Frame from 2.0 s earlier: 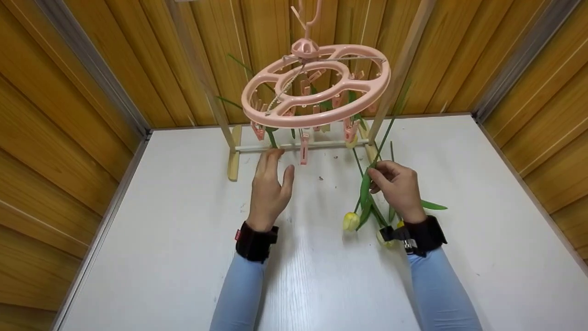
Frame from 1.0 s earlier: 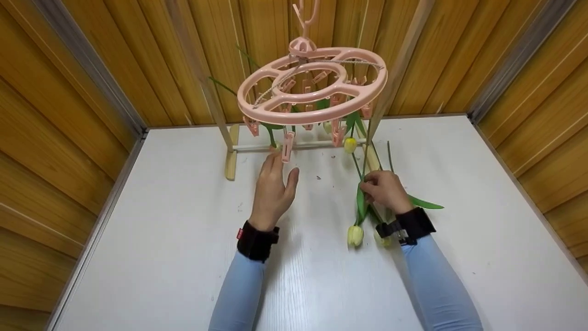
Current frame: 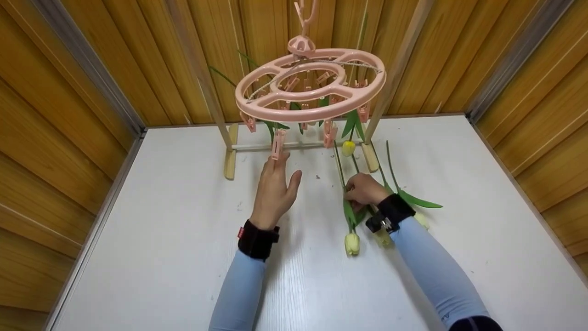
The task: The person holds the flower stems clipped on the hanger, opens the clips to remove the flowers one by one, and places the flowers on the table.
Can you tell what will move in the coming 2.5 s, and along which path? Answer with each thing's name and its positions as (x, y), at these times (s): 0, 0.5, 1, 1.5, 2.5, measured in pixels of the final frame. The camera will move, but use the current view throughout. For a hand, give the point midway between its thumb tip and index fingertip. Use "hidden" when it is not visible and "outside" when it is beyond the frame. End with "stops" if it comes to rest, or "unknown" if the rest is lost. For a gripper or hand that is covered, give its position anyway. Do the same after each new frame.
left hand: (300, 165) (300, 165) (300, 165) (298, 164) (278, 153)
right hand: (351, 200) (349, 203) (350, 203) (353, 200) (331, 180)

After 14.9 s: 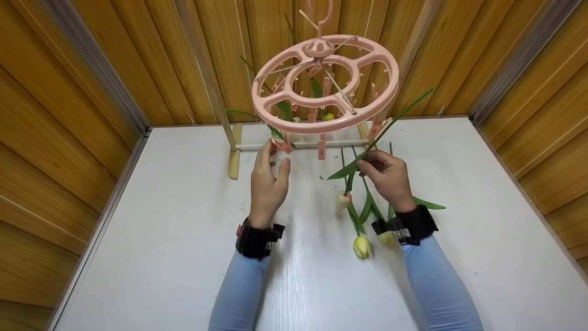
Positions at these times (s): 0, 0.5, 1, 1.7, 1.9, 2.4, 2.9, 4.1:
pale pink tulip: (356, 164) (358, 166) (353, 174) (334, 192) (329, 196) (323, 203) stops
left hand: (285, 151) (290, 154) (296, 157) (300, 161) (301, 164) (302, 169) stops
right hand: (364, 165) (364, 167) (357, 176) (337, 193) (333, 198) (328, 205) (327, 207) (332, 203)

